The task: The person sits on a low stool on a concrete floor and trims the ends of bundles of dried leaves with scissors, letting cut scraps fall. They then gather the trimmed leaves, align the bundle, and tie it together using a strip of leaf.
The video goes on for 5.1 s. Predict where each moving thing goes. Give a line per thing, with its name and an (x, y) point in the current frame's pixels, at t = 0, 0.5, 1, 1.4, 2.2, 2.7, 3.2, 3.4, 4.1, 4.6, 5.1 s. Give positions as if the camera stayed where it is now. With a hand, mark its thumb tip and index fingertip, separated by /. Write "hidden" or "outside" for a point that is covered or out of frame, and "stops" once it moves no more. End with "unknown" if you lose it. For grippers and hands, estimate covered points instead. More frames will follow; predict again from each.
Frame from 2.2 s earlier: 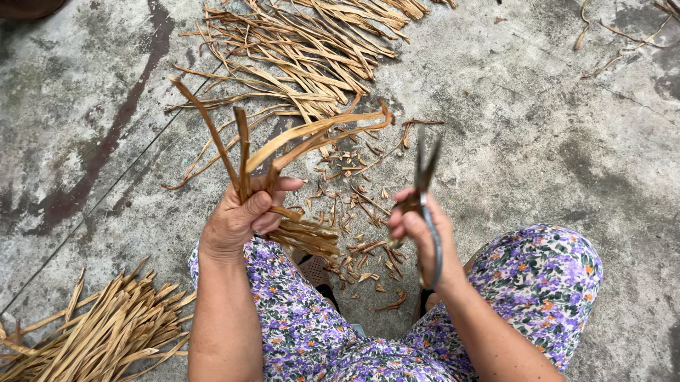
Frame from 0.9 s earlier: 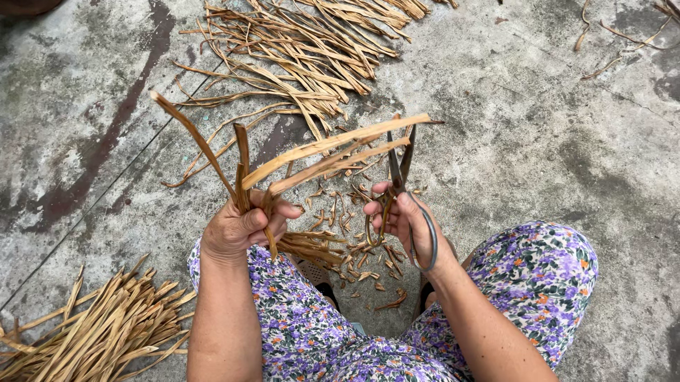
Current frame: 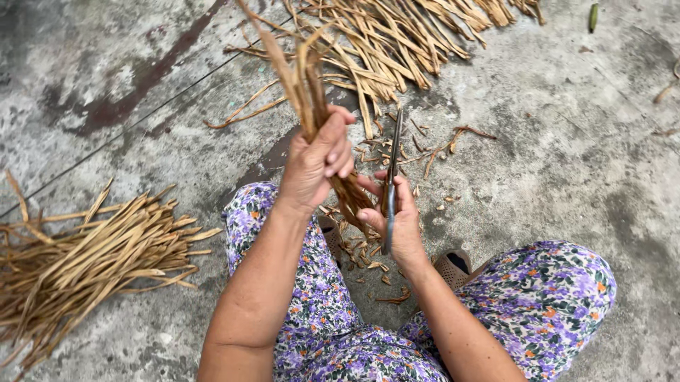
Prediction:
metal scissors: (391, 183) (375, 177) (389, 139) (373, 163) (350, 189) hidden hidden hidden hidden (351, 193) (351, 193)
small bunch of dried leaves: (319, 127) (344, 142) (344, 172) outside (128, 323) (146, 314) hidden hidden hidden hidden hidden
large bundle of dried leaves: (96, 263) (96, 263) (96, 263) (96, 263) (96, 263) (80, 269) (95, 277) (111, 273) (119, 268) (202, 199) (188, 204)
left hand: (339, 121)/(354, 126) (366, 149)/(350, 117) (363, 192)/(357, 189) outside (105, 313)/(123, 305) (142, 288)/(161, 299) (166, 260)/(173, 281) (198, 265)/(203, 289) (185, 258)/(208, 263) (244, 217)/(251, 228) (243, 217)/(243, 224)
right hand: (359, 212)/(378, 177) (351, 194)/(359, 169) (397, 131)/(375, 132) (368, 156)/(367, 149) (359, 202)/(358, 181) (158, 231)/(149, 201) (197, 263)/(176, 244) (234, 254)/(220, 240) (196, 235)/(195, 233) (288, 189)/(283, 185) (257, 252)/(256, 240)

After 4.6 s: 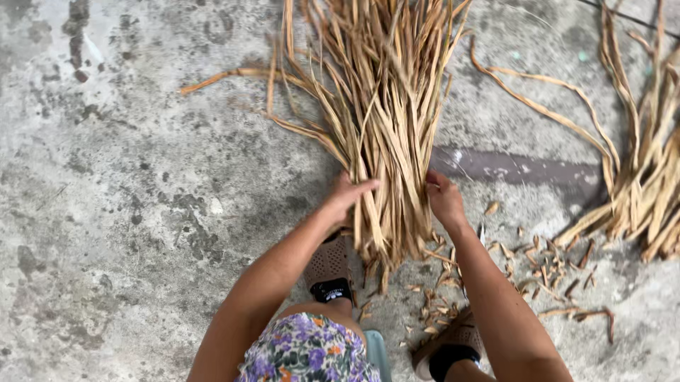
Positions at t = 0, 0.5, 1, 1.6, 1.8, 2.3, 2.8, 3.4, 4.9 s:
large bundle of dried leaves: (382, 127) (389, 145) (400, 136) (396, 113) stops
bundle of dried leaves: hidden hidden (329, 151) (278, 125) (275, 113) (423, 204) (649, 165) (546, 149) (524, 135)
left hand: (389, 180)/(365, 171) (385, 176)/(369, 169) (361, 168)/(358, 167) (303, 135)/(302, 122) (310, 134)/(311, 98) (456, 312)/(459, 238) (564, 226)/(573, 164) (517, 203)/(530, 129) (559, 138)/(549, 132)
right hand: (431, 178)/(429, 166) (360, 217)/(365, 198) (390, 188)/(389, 165) (369, 200)/(367, 184) (383, 186)/(376, 173) (558, 274)/(434, 145) outside (526, 192)/(529, 151) (576, 187)/(569, 132)

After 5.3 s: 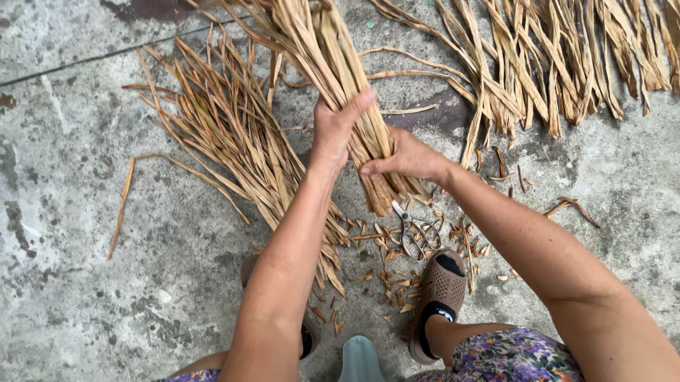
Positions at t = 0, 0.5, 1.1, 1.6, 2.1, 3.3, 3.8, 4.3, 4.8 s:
bundle of dried leaves: (345, 95) (353, 110) (330, 121) (227, 69) (285, 81) (395, 113) stops
bent dried leaf strip: (138, 158) (138, 158) (138, 158) (138, 158) (138, 158) (138, 158) (138, 158) (191, 71) (183, 109)
thin dried leaf strip: (409, 110) (409, 110) (409, 110) (409, 110) (386, 149) (440, 208) stops
left hand: (371, 98)/(365, 89) (383, 142)/(375, 129) (372, 152)/(376, 141) (262, 81)/(261, 72) (316, 81)/(315, 74) (293, 148)/(280, 137) (230, 204)/(229, 184) (190, 91)/(190, 102) (73, 107)/(73, 82)
right hand: (363, 174)/(362, 144) (365, 178)/(365, 162) (356, 186)/(359, 162) (408, 131)/(402, 105) (415, 167)/(415, 170) (456, 180)/(453, 176) (436, 184)/(432, 180) (322, 179)/(308, 147) (198, 83)/(192, 87)

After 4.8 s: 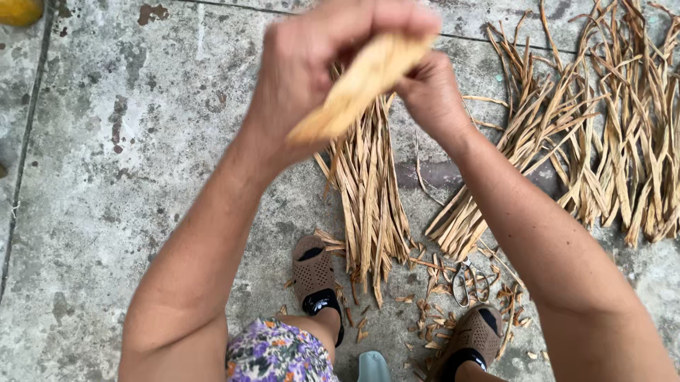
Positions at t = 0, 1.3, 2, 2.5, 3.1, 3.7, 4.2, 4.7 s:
large bundle of dried leaves: (367, 180) (350, 149) (347, 152) (344, 157) (342, 153) (297, 161) (287, 132) (312, 150)
bundle of dried leaves: hidden hidden (383, 185) (404, 173) (419, 169) (479, 166) (398, 193) (356, 197)
left hand: (388, 54)/(412, 37) (369, 210)/(363, 196) (363, 213)/(372, 194) (358, 217)/(365, 199) (371, 214)/(374, 188) (314, 187)/(304, 182) (370, 187)/(373, 181) (331, 224)/(349, 203)
right hand: (377, 68)/(369, 69) (358, 199)/(386, 182) (369, 198)/(397, 190) (392, 190)/(401, 185) (417, 191)/(410, 186) (486, 196)/(464, 179) (431, 251)/(393, 209) (356, 230)/(352, 222)

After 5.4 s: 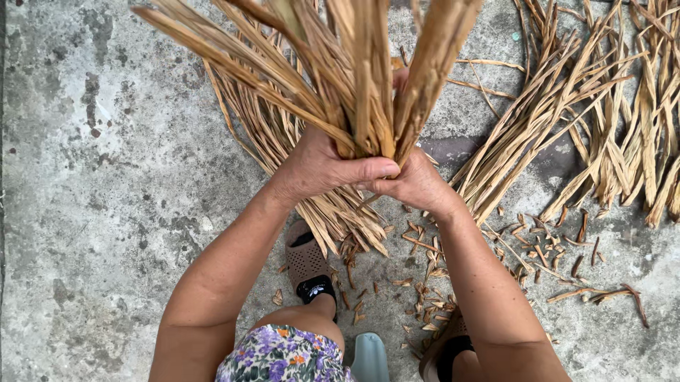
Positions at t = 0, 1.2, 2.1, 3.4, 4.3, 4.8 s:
bundle of dried leaves: (367, 117) (385, 109) (427, 130) (360, 137) (464, 116) (450, 124)
left hand: (383, 173)/(388, 128) (400, 135)/(397, 127) (412, 180)/(405, 120) (359, 88)/(369, 95) (421, 177)/(428, 185) (405, 175)/(404, 188)
right hand: (364, 189)/(363, 153) (379, 170)/(391, 130) (398, 174)/(399, 122) (353, 190)/(352, 179) (449, 110)/(443, 112) (435, 126)/(426, 120)

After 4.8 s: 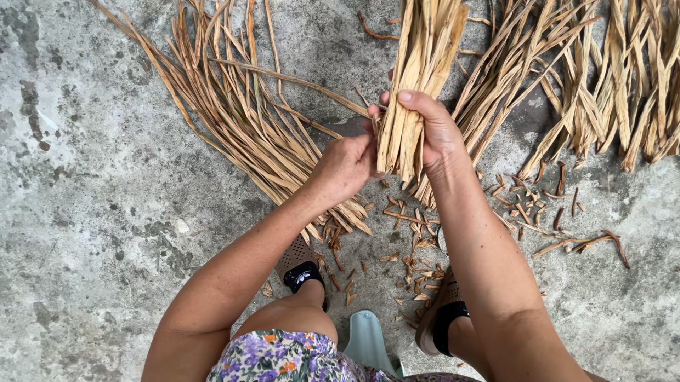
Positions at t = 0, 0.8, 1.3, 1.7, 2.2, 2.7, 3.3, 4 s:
large bundle of dried leaves: (250, 127) (250, 127) (250, 127) (250, 127) (250, 127) (250, 127) (260, 130) (284, 118)
bundle of dried leaves: (414, 90) (472, 63) (482, 106) (484, 113) (478, 109) stops
left hand: (377, 150)/(378, 163) (383, 161)/(377, 141) (344, 151)/(349, 143) (332, 152)/(338, 145) (242, 153)/(240, 147) (259, 162)/(255, 178) (320, 156)/(289, 153) (348, 173)/(331, 156)
right hand: (399, 94)/(390, 89) (453, 42)/(447, 40) (452, 135)/(467, 129) (432, 158)/(477, 147) (401, 135)/(412, 108) (366, 188)/(365, 172) (329, 201)/(319, 179) (317, 152)/(319, 138)

